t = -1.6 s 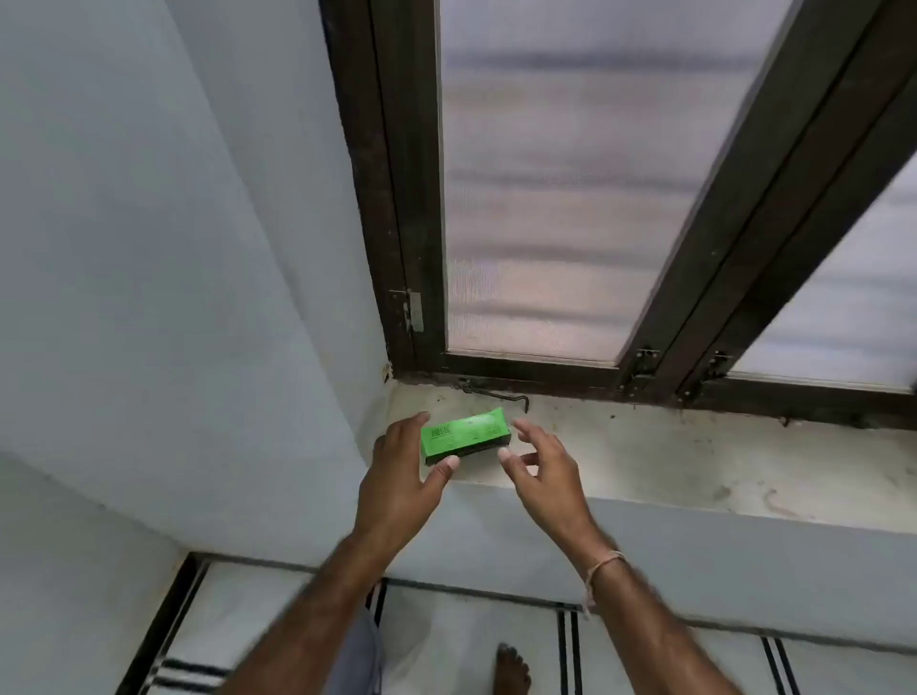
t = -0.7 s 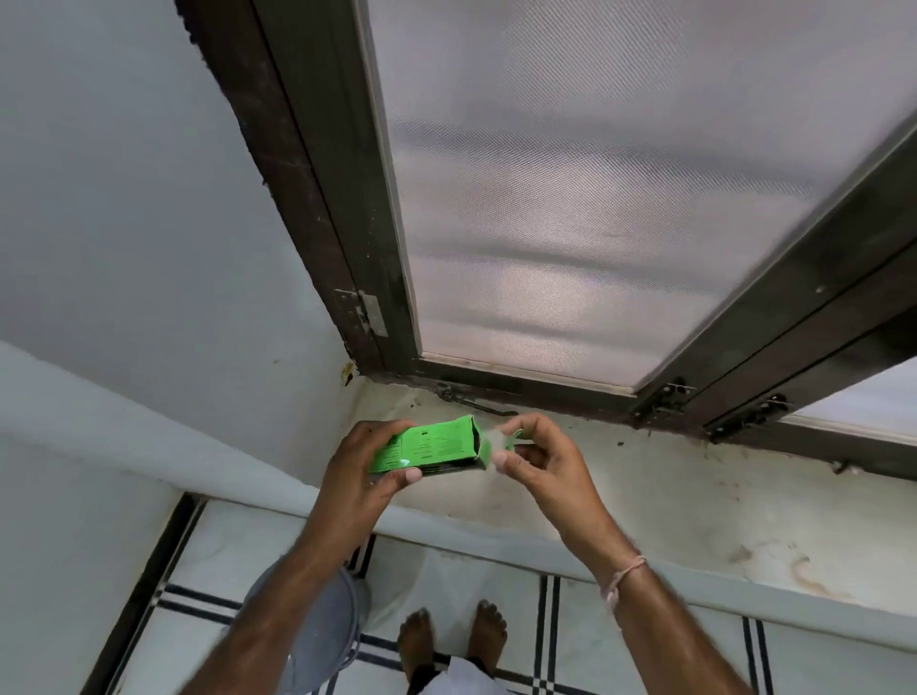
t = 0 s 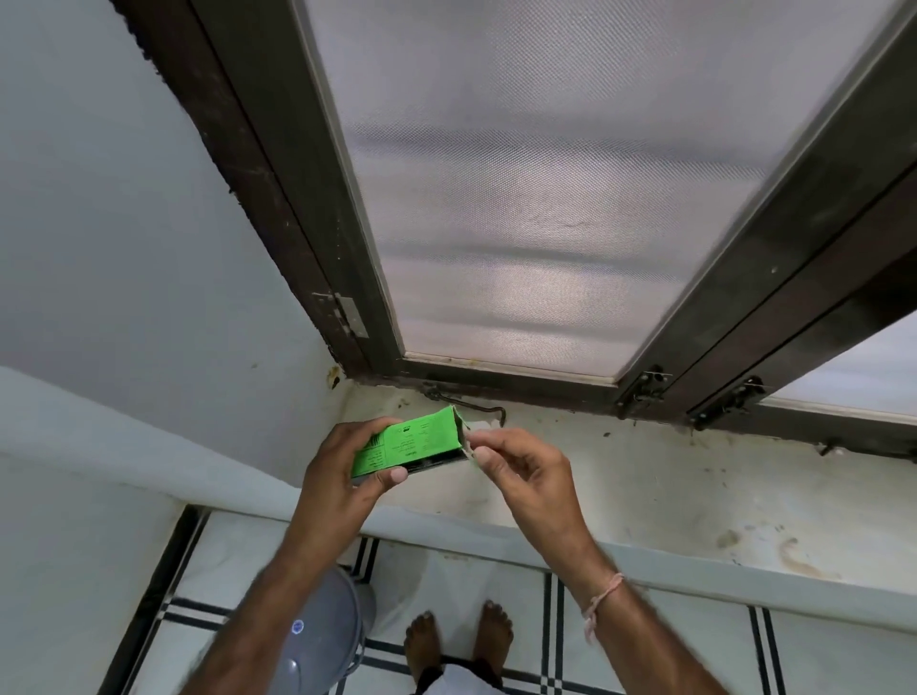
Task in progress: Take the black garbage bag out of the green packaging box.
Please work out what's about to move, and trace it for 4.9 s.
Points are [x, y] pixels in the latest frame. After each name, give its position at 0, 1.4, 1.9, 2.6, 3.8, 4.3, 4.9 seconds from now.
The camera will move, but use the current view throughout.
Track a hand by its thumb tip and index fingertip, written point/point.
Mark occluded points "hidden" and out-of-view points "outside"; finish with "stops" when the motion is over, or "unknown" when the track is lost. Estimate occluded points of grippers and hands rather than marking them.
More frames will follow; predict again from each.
roll of black garbage bags: hidden [512, 452] [458, 498] [399, 564] [284, 655] [279, 659] [281, 649]
black garbage bag: hidden hidden hidden [450, 575] [353, 625] stops
left hand: [402, 471]/[398, 422] [415, 487]/[386, 414] [433, 466]/[459, 454] [399, 494]/[427, 486] [276, 582]/[339, 564] [266, 587]/[330, 573] [257, 578]/[332, 568]
right hand: [479, 448]/[469, 438] [524, 456]/[531, 448] [459, 462]/[459, 472] [408, 484]/[415, 482] [363, 555]/[358, 588] [358, 559]/[368, 580] [374, 553]/[351, 565]

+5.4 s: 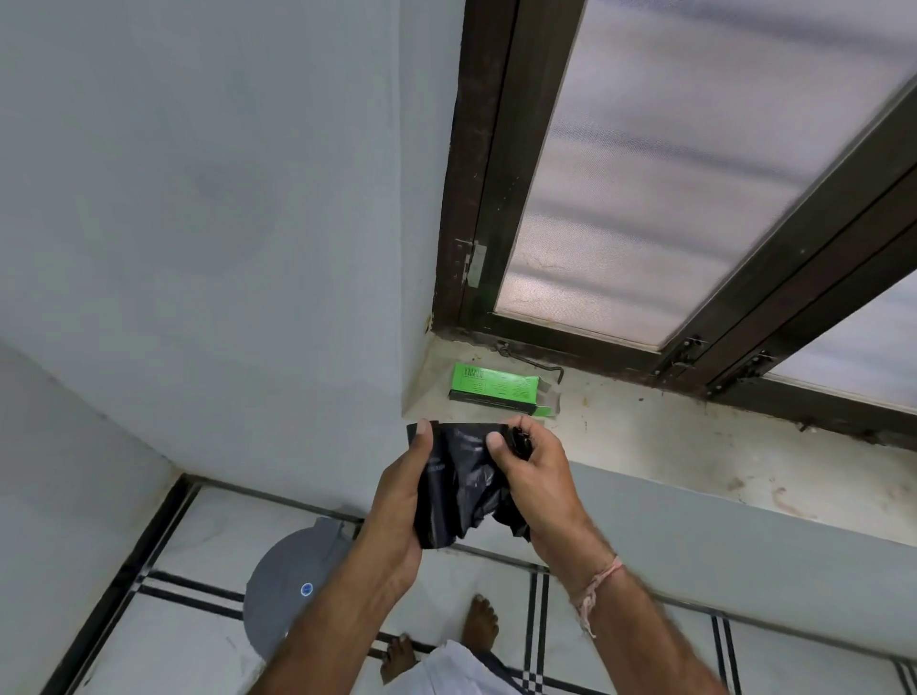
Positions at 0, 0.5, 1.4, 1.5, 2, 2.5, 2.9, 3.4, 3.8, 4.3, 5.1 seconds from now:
green packaging box: [494, 387] [494, 387] [494, 387] [494, 387] [494, 387] [494, 387] [502, 389] [527, 378] [552, 369] [560, 376] [552, 382]
roll of black garbage bags: [433, 486] [437, 491] [439, 479] [436, 477] [472, 458] [548, 399] [599, 388] [595, 386] [575, 364] hidden hidden
black garbage bag: [490, 479] [490, 489] [506, 492] [513, 498] [539, 486] [611, 470] [647, 448] [647, 439] [643, 417] [641, 400] [659, 414]
left hand: [424, 423]/[464, 433] [437, 425]/[468, 444] [410, 425]/[447, 450] [410, 424]/[445, 449] [460, 412]/[476, 426] [531, 374]/[527, 375] [516, 411]/[499, 370] [537, 398]/[528, 358] [557, 393]/[535, 359] [570, 395]/[543, 364] [555, 408]/[544, 367]
right hand: [491, 432]/[490, 444] [454, 446]/[466, 475] [523, 428]/[510, 451] [527, 427]/[516, 449] [526, 434]/[514, 439] [568, 399]/[558, 383] [618, 390]/[609, 384] [614, 384]/[606, 379] [608, 363]/[604, 349] [597, 374]/[600, 344] [615, 373]/[597, 352]

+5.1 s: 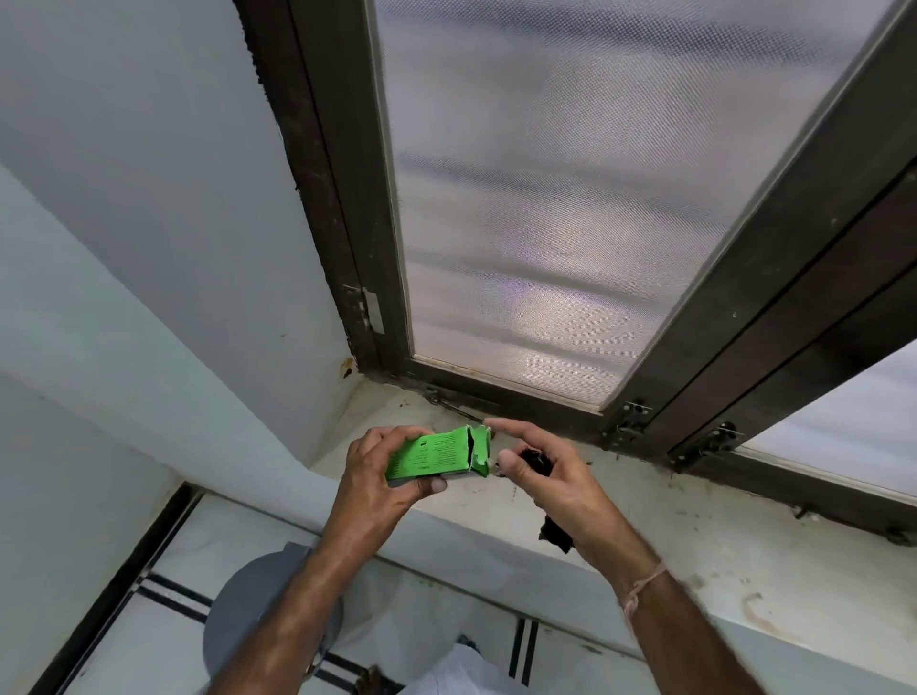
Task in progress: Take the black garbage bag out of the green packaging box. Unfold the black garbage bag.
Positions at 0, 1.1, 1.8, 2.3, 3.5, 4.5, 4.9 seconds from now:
green packaging box: [436, 454] [435, 471] [424, 453] [414, 452] stops
black garbage bag: [549, 509] [523, 506] [499, 499] [487, 528] outside outside outside
left hand: [447, 481]/[433, 435] [445, 497]/[434, 446] [430, 475]/[421, 433] [441, 479]/[413, 458] outside outside outside
right hand: [501, 452]/[489, 423] [480, 470]/[484, 452] [462, 467]/[457, 441] [482, 460]/[461, 477] outside outside outside

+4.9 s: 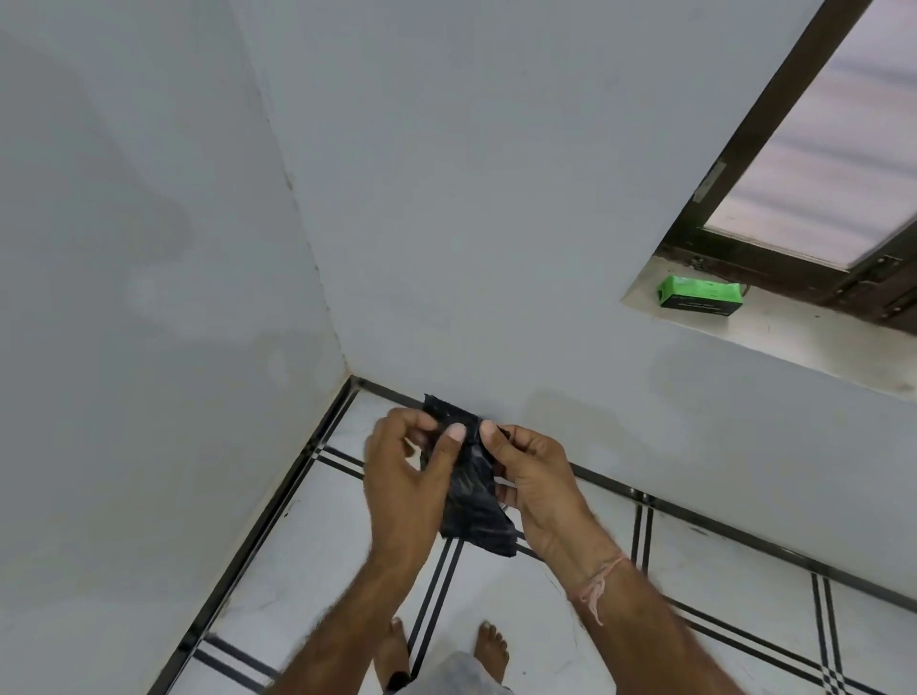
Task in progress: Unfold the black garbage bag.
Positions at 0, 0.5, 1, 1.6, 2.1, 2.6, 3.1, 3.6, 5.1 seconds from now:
black garbage bag: [470, 483] [446, 480] [441, 489] [454, 531] [457, 518] [463, 466] [454, 490] [436, 479] [426, 435]
left hand: [460, 428]/[438, 426] [421, 422]/[441, 436] [380, 431]/[409, 465] [478, 460]/[476, 481] [460, 447]/[477, 458] [418, 438]/[449, 455] [385, 427]/[402, 460] [329, 430]/[376, 452] [365, 381]/[360, 369]
right hand: [483, 423]/[470, 434] [476, 421]/[460, 435] [522, 405]/[503, 433] [484, 389]/[477, 423] [447, 456]/[460, 464] [514, 438]/[500, 448] [548, 455]/[532, 452] [529, 435]/[524, 443] [462, 406]/[484, 372]

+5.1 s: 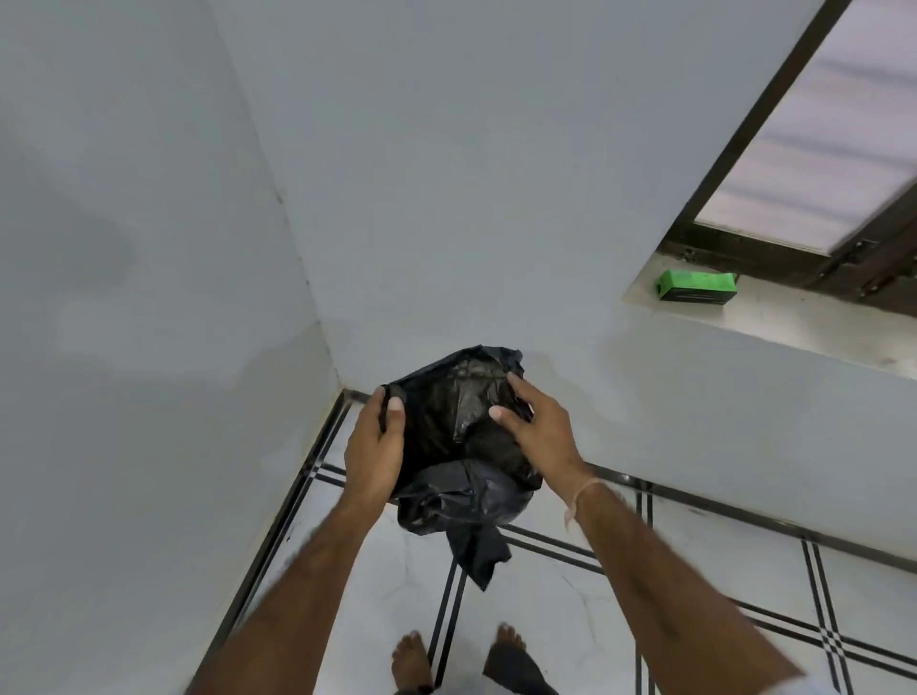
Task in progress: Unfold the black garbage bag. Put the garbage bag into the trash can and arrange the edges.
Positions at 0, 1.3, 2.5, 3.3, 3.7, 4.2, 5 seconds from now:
black garbage bag: [458, 447] [455, 410] [464, 450] [472, 467] stops
left hand: [394, 397]/[383, 385] [411, 357]/[400, 346] [450, 427]/[421, 412] [459, 460]/[451, 429] [449, 460]/[436, 434] [462, 451]/[459, 432] [447, 427]/[445, 437]
right hand: [492, 414]/[508, 378] [484, 385]/[499, 362] [488, 432]/[488, 427] [488, 456]/[503, 448] [493, 453]/[498, 452] [506, 450]/[507, 446] [507, 449]/[510, 444]

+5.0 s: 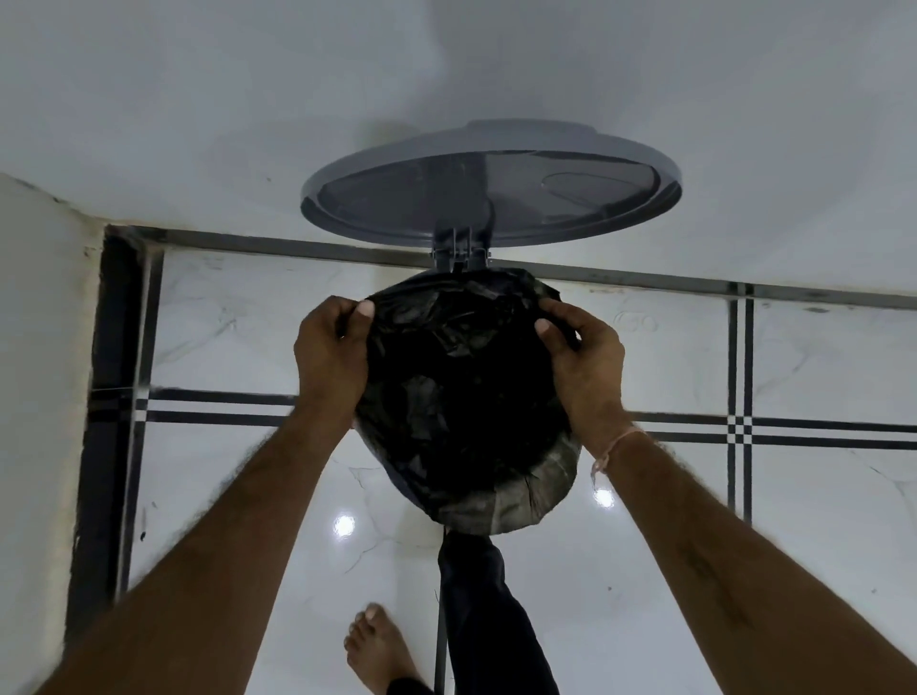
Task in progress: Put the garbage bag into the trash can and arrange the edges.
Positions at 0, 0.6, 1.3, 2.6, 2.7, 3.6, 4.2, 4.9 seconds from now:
black garbage bag: [466, 397] [460, 362] [461, 375] stops
left hand: [366, 302]/[369, 329] [375, 294]/[372, 319] [352, 361]/[364, 362] [356, 438]/[367, 441] [356, 438]/[371, 443] [377, 464]/[383, 464] [395, 458]/[396, 452] [348, 404]/[370, 410]
right hand: [538, 323]/[539, 305] [548, 296]/[544, 316] [547, 362]/[556, 359] [566, 432]/[565, 444] [568, 431]/[563, 444] [542, 459]/[535, 462] [532, 451]/[528, 451] [574, 397]/[551, 404]

